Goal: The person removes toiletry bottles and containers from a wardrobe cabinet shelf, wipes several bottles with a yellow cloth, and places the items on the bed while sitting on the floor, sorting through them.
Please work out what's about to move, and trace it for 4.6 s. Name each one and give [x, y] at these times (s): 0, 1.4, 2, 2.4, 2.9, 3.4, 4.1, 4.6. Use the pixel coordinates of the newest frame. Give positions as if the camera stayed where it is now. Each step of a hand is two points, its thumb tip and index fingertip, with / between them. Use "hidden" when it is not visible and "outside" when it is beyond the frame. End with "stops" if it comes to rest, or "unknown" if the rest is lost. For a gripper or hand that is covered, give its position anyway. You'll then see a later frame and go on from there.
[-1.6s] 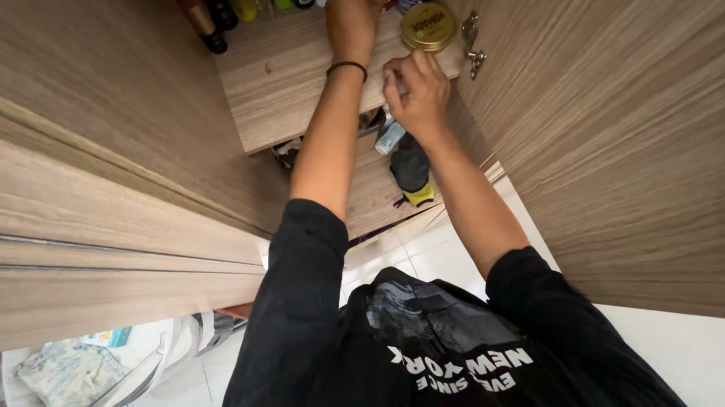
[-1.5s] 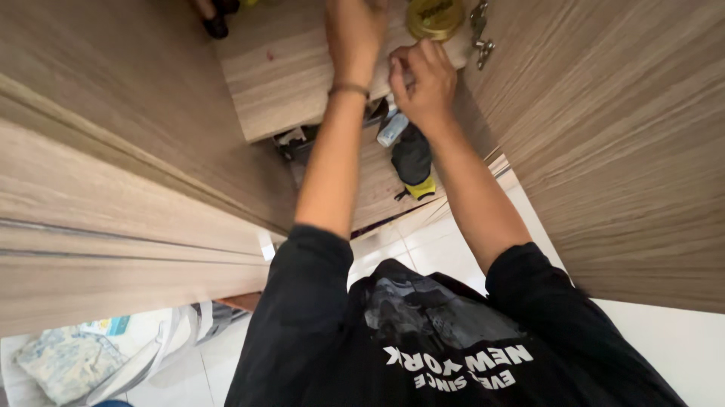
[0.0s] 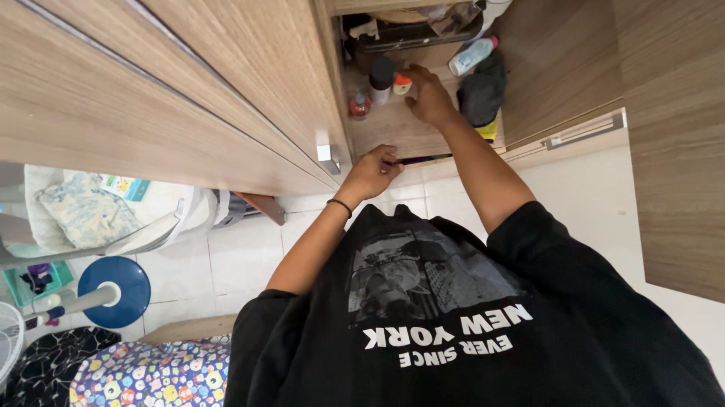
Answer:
cream bottle with orange cap: [402, 84] [423, 119] [456, 98] [426, 94] [433, 111] [400, 69] [452, 98] [454, 94]
grey and yellow cloth: [481, 99] [477, 92] [474, 120] [472, 128] [441, 150] [430, 134] [465, 111] [458, 134]
left hand: [401, 167]/[394, 149] [420, 137]/[404, 126] [456, 120]/[440, 97] [443, 107]/[437, 89] [455, 133]/[453, 126] [421, 80]/[421, 75] [451, 121]/[456, 60] [443, 130]/[455, 64]
right hand: [409, 98]/[404, 72] [489, 94]/[492, 91] [499, 117]/[489, 120] [503, 121]/[491, 100] [476, 133]/[490, 88] [456, 146]/[458, 148] [463, 140]/[468, 105] [463, 133]/[464, 107]

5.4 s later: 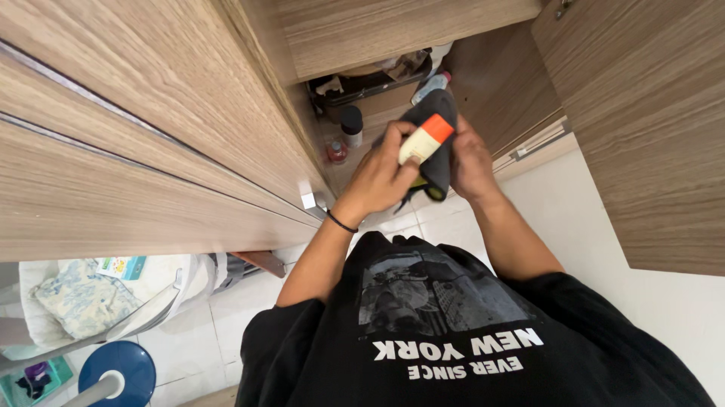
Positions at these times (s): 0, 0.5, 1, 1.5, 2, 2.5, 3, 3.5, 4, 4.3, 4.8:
cream bottle with orange cap: [425, 140] [448, 135] [475, 120] [429, 97] [428, 107] [442, 127] [432, 123] [424, 129] [423, 127] [431, 132] [420, 116]
grey and yellow cloth: [437, 153] [433, 146] [461, 124] [437, 124] [450, 112] [456, 136] [453, 145] [446, 157] [444, 153] [450, 158] [485, 115]
left hand: [417, 159]/[412, 129] [471, 263]/[455, 239] [447, 153]/[439, 126] [422, 122]/[409, 98] [427, 130]/[418, 107] [437, 147]/[438, 108] [436, 141]/[430, 110] [427, 140]/[426, 116] [426, 131]/[426, 112] [437, 146]/[434, 114] [404, 124]/[414, 107]
right hand: [453, 135]/[438, 109] [441, 137]/[449, 119] [469, 122]/[478, 95] [437, 101]/[439, 75] [474, 107]/[468, 76] [466, 111]/[464, 91] [457, 113]/[457, 92] [443, 139]/[446, 116] [446, 140]/[449, 107] [449, 125]/[457, 108] [522, 108]/[526, 75]

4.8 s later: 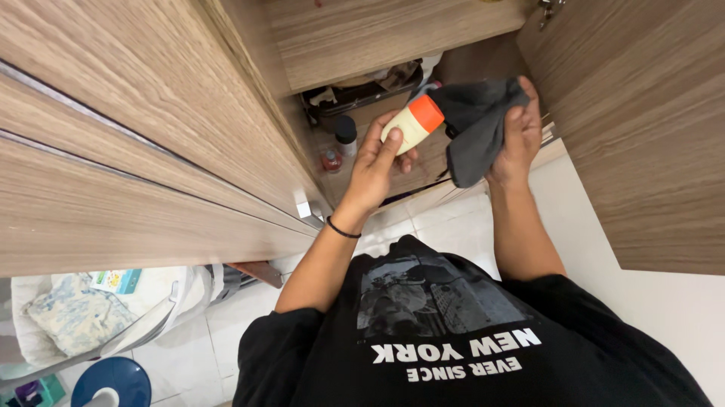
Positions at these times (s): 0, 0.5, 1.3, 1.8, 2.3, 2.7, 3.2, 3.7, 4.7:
cream bottle with orange cap: [412, 124] [425, 131] [432, 126] [408, 124] [414, 127] [425, 134] [431, 117] [426, 119] [435, 128]
grey and yellow cloth: [476, 122] [442, 151] [434, 160] [429, 125] [433, 152] [443, 148] [436, 148] [437, 151] [443, 160]
left hand: [397, 132]/[407, 116] [418, 143]/[422, 123] [423, 136]/[419, 124] [410, 130]/[417, 117] [412, 134]/[417, 117] [415, 143]/[420, 123] [416, 143]/[420, 124] [414, 143]/[420, 128] [428, 156]/[427, 129]
right hand: [511, 115]/[514, 82] [450, 142]/[465, 132] [464, 135]/[453, 110] [419, 153]/[422, 134] [439, 119]/[437, 106] [448, 114]/[451, 97] [434, 136]/[462, 93] [432, 142]/[454, 101] [446, 121]/[450, 99]

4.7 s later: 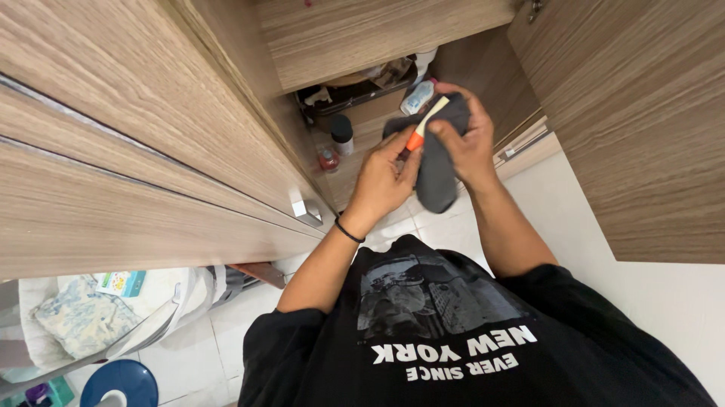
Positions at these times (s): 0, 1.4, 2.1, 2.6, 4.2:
cream bottle with orange cap: [427, 123] hidden [422, 126] [422, 141] hidden
grey and yellow cloth: [436, 156] [434, 140] [469, 129] [438, 128] [394, 137]
left hand: [421, 152]/[420, 125] [402, 159]/[407, 135] [414, 151]/[404, 120] [424, 159]/[424, 127] [376, 212]/[365, 175]
right hand: [438, 116]/[442, 95] [417, 128]/[388, 99] [533, 89]/[499, 85] [442, 135]/[427, 114] outside

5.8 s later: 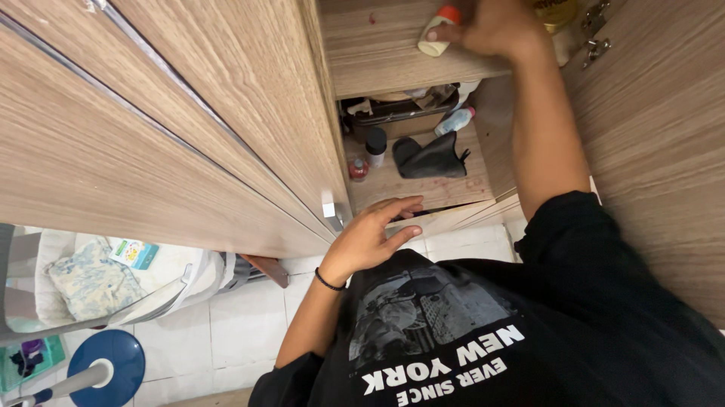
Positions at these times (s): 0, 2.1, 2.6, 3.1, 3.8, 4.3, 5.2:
grey and yellow cloth: [429, 157] [429, 157] [429, 157] [429, 157] [429, 157] [433, 157] [445, 172]
small pink spray bottle: [358, 170] [358, 170] [358, 170] [358, 170] [397, 187] [391, 174] [422, 165]
left hand: [419, 233]/[420, 197] [445, 202]/[449, 172] [415, 218]/[414, 195] [400, 236]/[395, 214] [401, 204]/[382, 176] [380, 180]/[390, 169] [419, 181]/[410, 153]

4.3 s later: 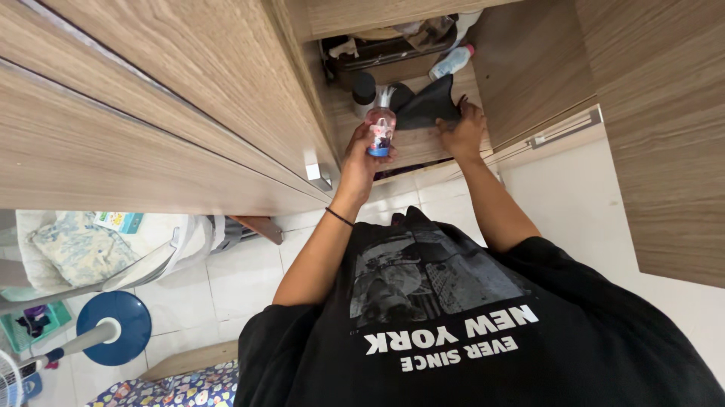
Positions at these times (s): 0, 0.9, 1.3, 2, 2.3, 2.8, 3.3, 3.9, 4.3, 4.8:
grey and yellow cloth: [427, 105] [444, 123] [446, 124] [451, 125] [431, 108] [425, 128] [435, 152] [429, 136] [429, 153] [432, 172]
small pink spray bottle: [381, 127] [414, 115] [414, 93] [451, 109] [432, 92] [406, 113] [424, 113] [397, 95] [414, 112] [447, 155]
left hand: [369, 133]/[380, 120] [412, 133]/[402, 101] [419, 121]/[404, 83] [440, 138]/[432, 116] [416, 117]/[417, 101] [417, 116]/[413, 104] [424, 106]/[418, 92] [406, 102]/[405, 88] [436, 116]/[424, 91] [452, 163]/[451, 133]
right hand: [438, 120]/[460, 99] [454, 135]/[455, 117] [440, 136]/[437, 129] [466, 103]/[460, 102] [436, 122]/[454, 64] [429, 139]/[431, 105] [449, 122]/[449, 102] [438, 144]/[429, 129] [435, 130]/[447, 85] [427, 161]/[432, 132]

